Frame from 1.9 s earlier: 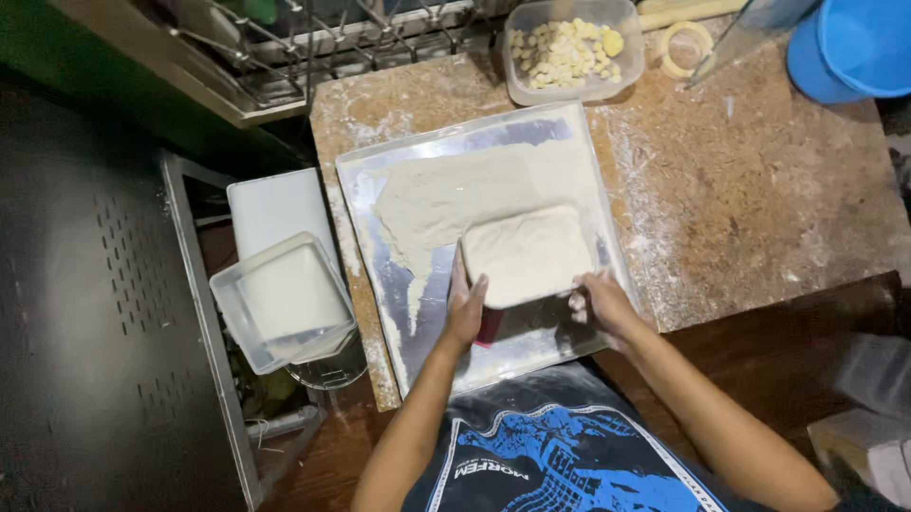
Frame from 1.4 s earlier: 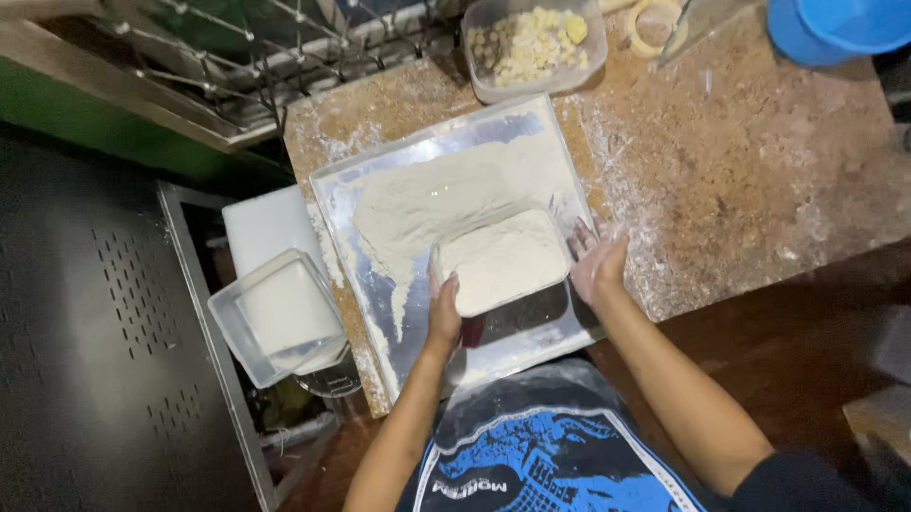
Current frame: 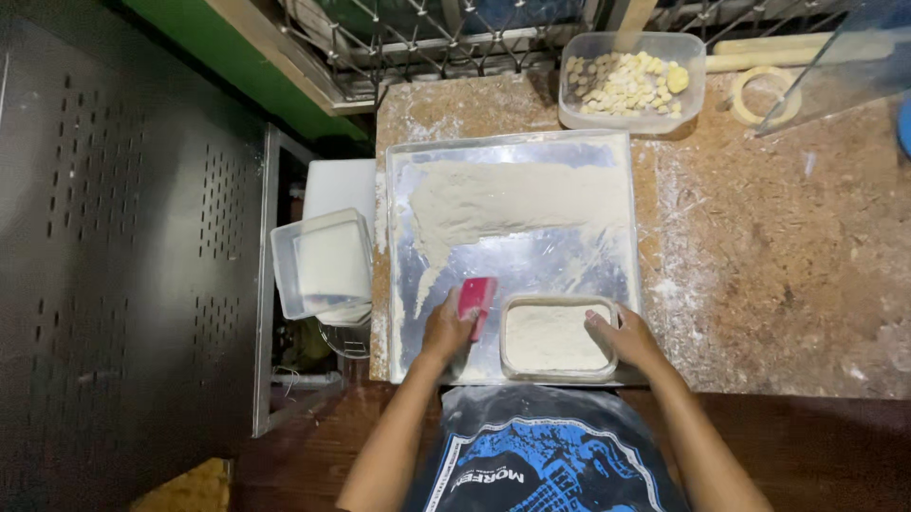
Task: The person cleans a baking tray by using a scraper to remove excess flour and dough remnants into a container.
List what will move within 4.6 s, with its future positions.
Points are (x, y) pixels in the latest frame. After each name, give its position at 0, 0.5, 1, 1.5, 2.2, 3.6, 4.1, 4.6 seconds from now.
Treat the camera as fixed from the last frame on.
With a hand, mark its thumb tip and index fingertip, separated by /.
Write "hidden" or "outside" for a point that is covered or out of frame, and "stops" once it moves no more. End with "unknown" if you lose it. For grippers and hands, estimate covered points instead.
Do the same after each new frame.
pink plastic scraper: (475, 300) (398, 229) (453, 185) (500, 198) (532, 291) (509, 226) (394, 167) (472, 159)
left hand: (479, 321)/(467, 311) (395, 235)/(384, 226) (454, 211)/(441, 205) (511, 222)/(507, 213) (523, 314)/(530, 297) (517, 252)/(511, 232) (393, 199)/(395, 182) (475, 189)/(463, 173)
right hand: (588, 325)/(599, 312) (581, 202)/(586, 189) (545, 188)/(544, 178) (545, 186)/(530, 180) (606, 310)/(583, 295) (553, 202)/(540, 193) (569, 156)/(565, 162) (517, 148)/(503, 147)

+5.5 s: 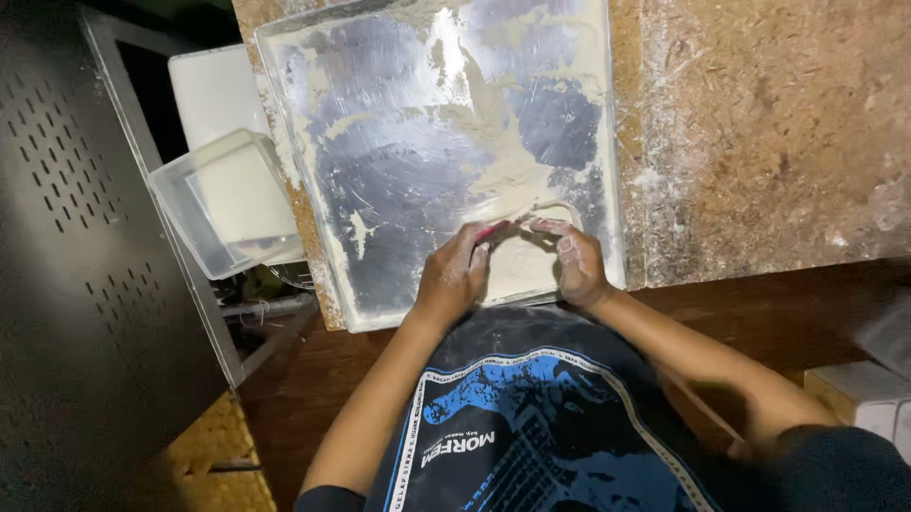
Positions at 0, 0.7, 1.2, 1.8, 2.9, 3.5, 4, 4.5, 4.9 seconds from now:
pink plastic scraper: (491, 230) (345, 207) (325, 246) (293, 124) (350, 33) (380, 26) (462, 7) outside (571, 3)
left hand: (484, 258)/(493, 241) (345, 228)/(320, 213) (338, 275)/(312, 252) (307, 156)/(289, 133) (336, 71)/(342, 33) (360, 69)/(366, 33) (443, 40)/(455, 12) (503, 44)/outside (533, 18)/outside
right hand: (565, 245)/(540, 236) (568, 204)/(560, 198) (563, 173)/(566, 152) (549, 167)/(558, 140) stops

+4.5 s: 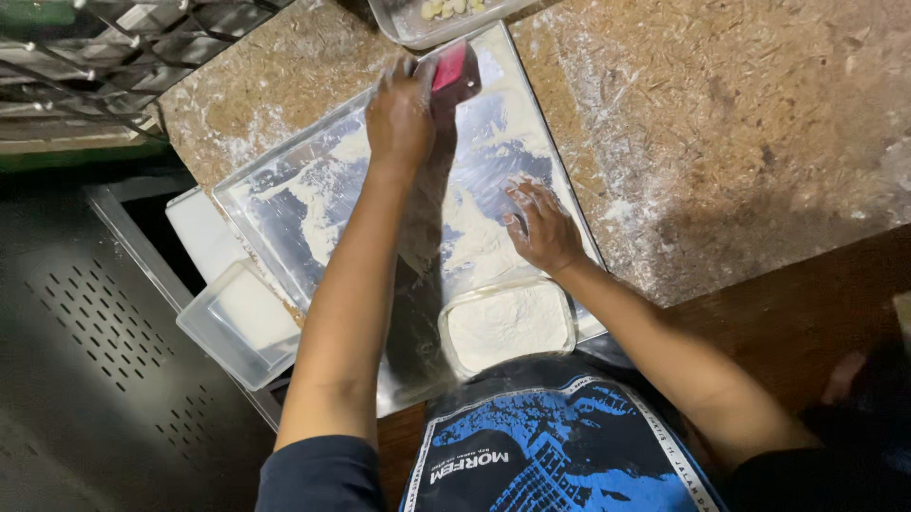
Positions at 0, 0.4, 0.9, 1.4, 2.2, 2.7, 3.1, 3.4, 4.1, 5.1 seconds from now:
clear rectangular tub filled with flour: (507, 327) (507, 327) (507, 327) (507, 327) (507, 327) (507, 327) (507, 327) (504, 326) (480, 219) (646, 221)
pink plastic scraper: (450, 67) (484, 64) (462, 77) (460, 103) (535, 121) (444, 246) (488, 225) (402, 250) (467, 324) (550, 279)
left hand: (430, 125)/(434, 77) (452, 90)/(470, 55) (467, 105)/(464, 88) (464, 113)/(463, 106) (533, 145)/(523, 132) (449, 265)/(448, 254) (482, 252)/(485, 246) (406, 278)/(402, 264) (457, 348)/(460, 343) (539, 304)/(541, 301)
right hand: (509, 224)/(508, 197) (509, 223)/(509, 196) (507, 226)/(508, 199) (509, 224)/(512, 200) (568, 241)/(563, 232) (522, 299)/(518, 293) (576, 292)/(574, 279) (551, 320)/(553, 292) (561, 224)/(552, 191) (719, 266)/(718, 228)

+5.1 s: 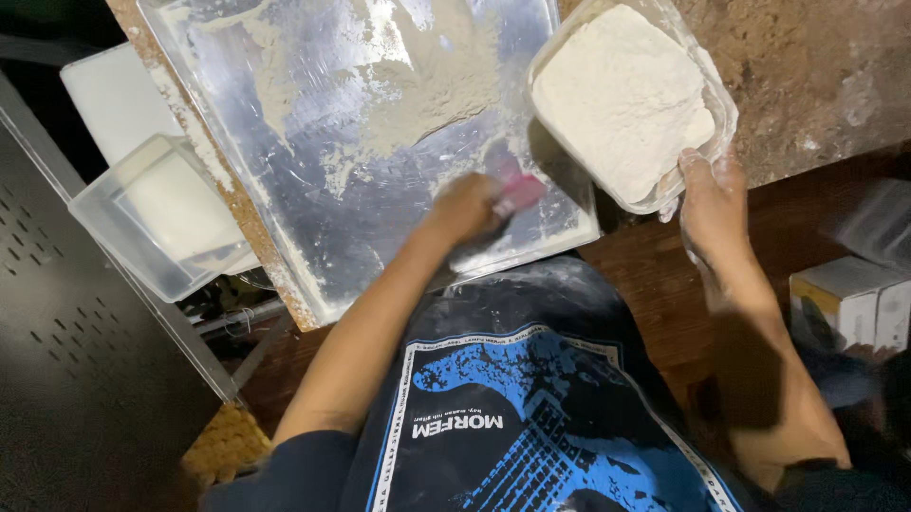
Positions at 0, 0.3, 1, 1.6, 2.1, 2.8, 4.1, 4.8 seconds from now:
clear rectangular tub filled with flour: (631, 102) (641, 106) (649, 110) (520, 185) (495, 218) (501, 224) (582, 137) (687, 151)
pink plastic scraper: (518, 192) (525, 166) (559, 211) (327, 244) (303, 243) (248, 193) (372, 242) (521, 206)
left hand: (505, 217)/(506, 216) (517, 201)/(514, 202) (544, 219)/(563, 215) (329, 263)/(328, 269) (316, 275)/(297, 257) (277, 223)/(256, 198) (359, 280)/(376, 260) (507, 225)/(520, 209)
right hand: (689, 159)/(691, 125) (700, 160)/(698, 130) (706, 170)/(704, 140) (591, 182)/(586, 159) (548, 209)/(548, 187) (551, 214)/(551, 195) (655, 155)/(653, 123) (740, 202)/(758, 160)

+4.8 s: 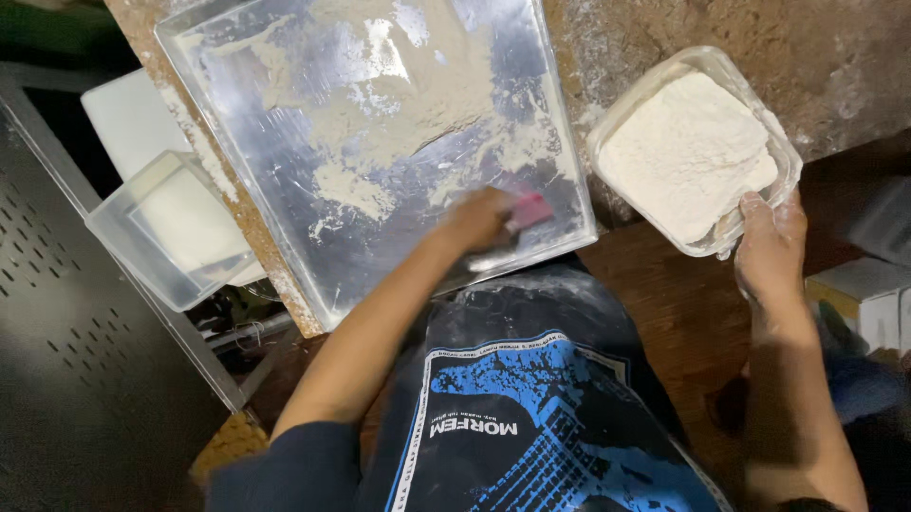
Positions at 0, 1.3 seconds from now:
pink plastic scraper: (527, 212) (566, 188)
left hand: (513, 231)/(526, 215) (545, 206)/(567, 190)

